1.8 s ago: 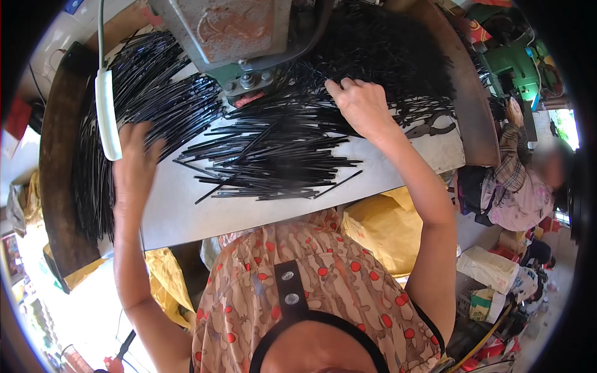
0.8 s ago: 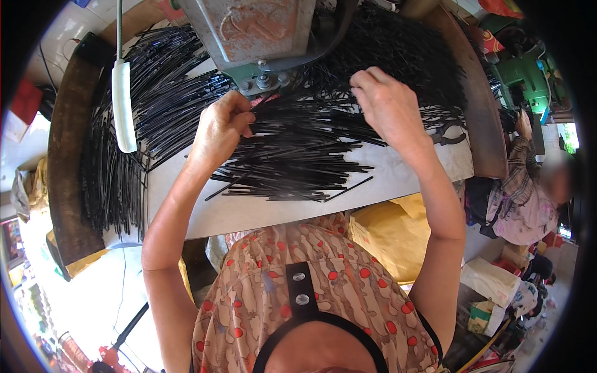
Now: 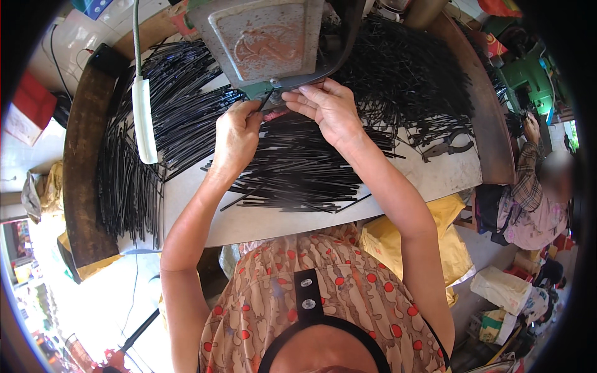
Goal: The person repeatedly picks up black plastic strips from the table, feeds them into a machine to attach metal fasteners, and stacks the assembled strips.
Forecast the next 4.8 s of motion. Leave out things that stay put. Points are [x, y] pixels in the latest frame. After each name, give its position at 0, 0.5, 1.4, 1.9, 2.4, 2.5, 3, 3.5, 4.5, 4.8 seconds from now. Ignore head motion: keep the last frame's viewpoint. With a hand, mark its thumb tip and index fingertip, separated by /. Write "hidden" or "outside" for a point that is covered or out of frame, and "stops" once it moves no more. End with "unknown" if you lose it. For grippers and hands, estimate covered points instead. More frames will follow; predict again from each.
pile of black strips: [130, 189] [130, 189] [130, 189] [130, 189] [127, 184] [121, 182] [114, 178] [120, 182] stops
black plastic strip: [262, 104] [263, 103] [310, 123] [324, 128] [332, 127] [336, 127] [377, 124] [366, 144] [304, 121] [303, 120]
left hand: [257, 115]/[258, 107] [260, 115]/[261, 107] [250, 138]/[246, 131] [133, 162]/[126, 154] [162, 192]/[136, 177] [145, 187]/[122, 176] [131, 182]/[107, 178] [215, 152]/[214, 146] [255, 113]/[257, 100] [256, 113]/[258, 99]
right hand: [304, 83]/[297, 83] [308, 80]/[302, 81] [315, 103]/[309, 105] [319, 108]/[314, 111] [326, 108]/[321, 111] [328, 109]/[324, 110] [373, 126]/[375, 121] [357, 146]/[359, 143] [291, 98]/[293, 112] [289, 99]/[292, 113]

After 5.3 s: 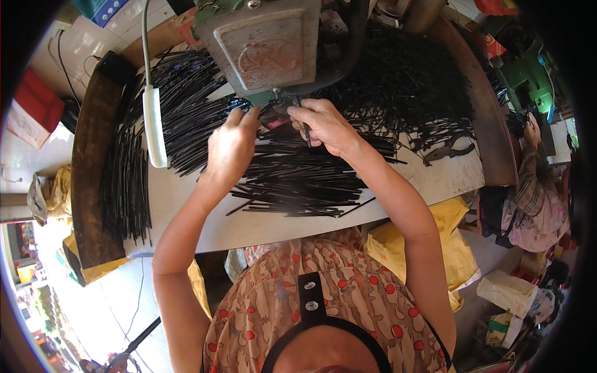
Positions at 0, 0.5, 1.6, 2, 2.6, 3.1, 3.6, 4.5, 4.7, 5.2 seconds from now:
black plastic strip: [305, 129] [275, 149] [282, 100] [282, 101] [275, 137] [269, 169] [261, 157] [265, 159] [265, 158] [270, 159]
black strip with metal fastener: [260, 114] [261, 167] [271, 104] [272, 105] [277, 135] [281, 160] [270, 159] [276, 163] stops
thin black rod: hidden hidden hidden hidden hidden [403, 97] [383, 114] [337, 154] stops
left hand: [252, 124]/[254, 110] [271, 149]/[270, 158] [259, 96]/[266, 104] [259, 99]/[268, 107] [251, 99]/[260, 105] [262, 116]/[266, 117] [274, 122]/[275, 111] [278, 128]/[274, 102] [277, 127]/[272, 102] [283, 130]/[275, 105]
right hand: [291, 107]/[294, 121] [282, 114]/[280, 123] [320, 84]/[309, 85] [319, 85]/[310, 87] [352, 115]/[350, 112] [408, 110]/[408, 101] [385, 108]/[378, 97] [288, 106]/[284, 111] stops

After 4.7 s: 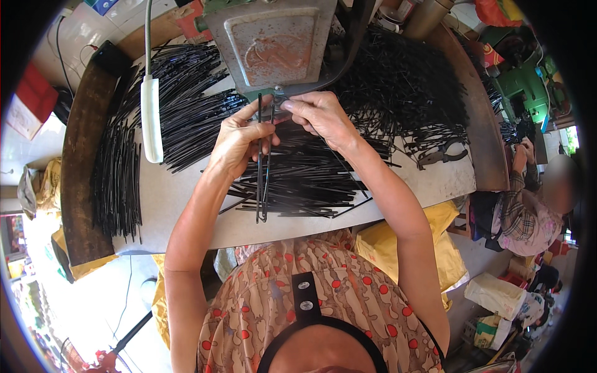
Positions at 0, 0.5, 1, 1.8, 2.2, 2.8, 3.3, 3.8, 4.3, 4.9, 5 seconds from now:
thin black rod: [334, 156] [329, 155] [312, 162] [297, 164] [282, 165] hidden hidden hidden hidden hidden hidden
black plastic strip: hidden hidden hidden hidden hidden hidden hidden [259, 124] [271, 134] [262, 111] [262, 110]
left hand: [273, 125]/[268, 100] [279, 128]/[271, 103] [277, 118]/[266, 117] [274, 113]/[266, 110] [271, 113]/[262, 109] [190, 154]/[184, 142] [280, 156]/[278, 146] [268, 127]/[265, 125] [285, 137]/[279, 146] [258, 116]/[257, 109] [258, 117]/[258, 110]
right hand: [287, 103]/[282, 109] [285, 104]/[281, 111] [287, 108]/[283, 117] [280, 106]/[278, 117] [318, 104]/[314, 109] [343, 123]/[344, 121] [361, 130]/[361, 127] [324, 140]/[326, 136] [300, 113]/[295, 114] [286, 110]/[281, 116] [285, 110]/[281, 116]

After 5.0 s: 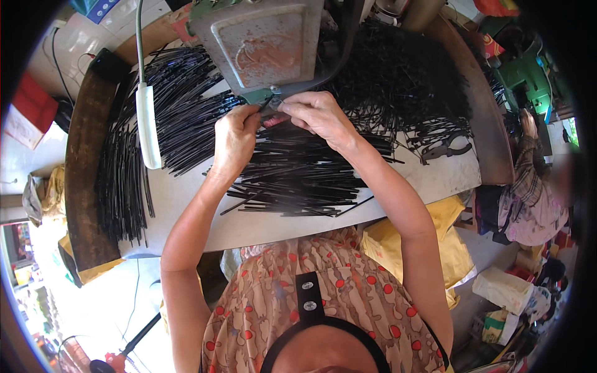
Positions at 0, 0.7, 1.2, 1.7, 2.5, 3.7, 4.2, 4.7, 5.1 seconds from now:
black plastic strip: [261, 107] [265, 103] [287, 120] [316, 96] [316, 92] [314, 89] [313, 89] [310, 91] [273, 148]
black strip with metal fastener: hidden hidden hidden hidden [261, 108] [262, 104] [264, 103] [245, 118] [260, 169]
left hand: [257, 114]/[257, 107] [260, 112]/[260, 107] [287, 133]/[286, 124] [224, 121]/[225, 112] [257, 122]/[260, 106] [260, 109]/[261, 100] [259, 115]/[261, 101] [244, 121]/[245, 114] [271, 149]/[273, 161]
right hand: [285, 106]/[280, 112] [285, 102]/[280, 106] [282, 100]/[277, 108] [317, 85]/[312, 92] [313, 88]/[309, 90] [309, 84]/[302, 83] [307, 85]/[300, 84] [310, 89]/[305, 90] [275, 122]/[271, 124]

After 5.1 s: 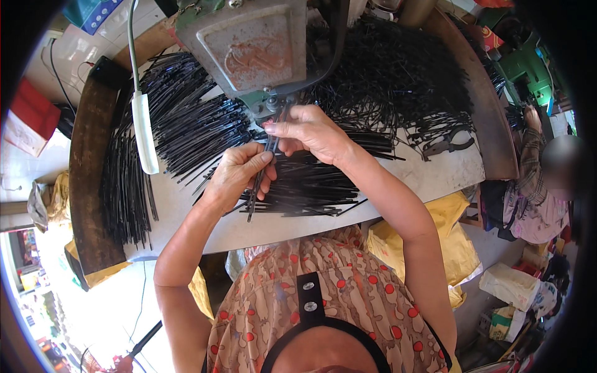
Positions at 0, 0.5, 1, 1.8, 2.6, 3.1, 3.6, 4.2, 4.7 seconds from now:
black plastic strip: [271, 152] [272, 133] [275, 100] [280, 98] [265, 166] [253, 155] [250, 158] [252, 156] [256, 155]
black strip with metal fastener: [258, 173] [261, 144] [261, 106] [269, 104] [287, 158] [261, 163] [255, 163] [256, 161] [260, 160]
thin black rod: hidden hidden hidden hidden [407, 94] [366, 116] [315, 145] [327, 151] [326, 154]
left hand: [269, 153]/[271, 165] [270, 152]/[265, 146] [254, 103]/[264, 114] [257, 98]/[267, 106] [255, 117]/[258, 117] [265, 130]/[266, 113] [264, 129]/[264, 102] stops
right hand: [272, 126]/[269, 128] [293, 110]/[284, 112] [311, 81]/[302, 82] [319, 83]/[309, 86] [409, 112]/[410, 106] [323, 113]/[320, 105] [282, 109]/[282, 109] [277, 98]/[278, 108] [275, 99]/[277, 109]

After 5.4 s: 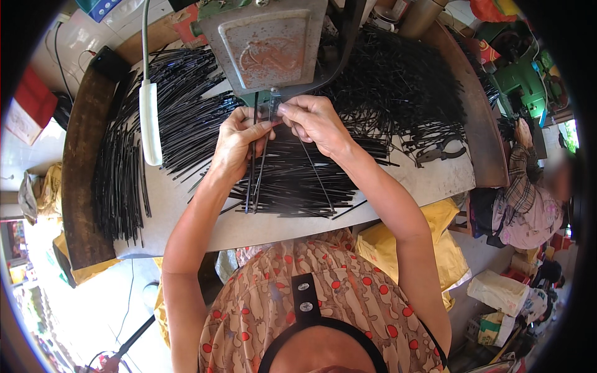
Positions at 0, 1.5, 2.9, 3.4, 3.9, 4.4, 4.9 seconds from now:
black strip with metal fastener: [263, 159] [164, 204] [153, 204] stops
black plastic strip: hidden hidden [276, 124] [247, 151] [257, 115] stops
left hand: [271, 123]/[261, 117] [167, 161]/[159, 147] [272, 137]/[274, 129] [252, 147]/[254, 142] [246, 130]/[249, 122] [251, 128]/[252, 117] [245, 127]/[250, 118]
right hand: [282, 108]/[281, 118] [351, 116]/[350, 113] [314, 123]/[313, 120] [292, 112]/[290, 113] [289, 109]/[288, 111] stops

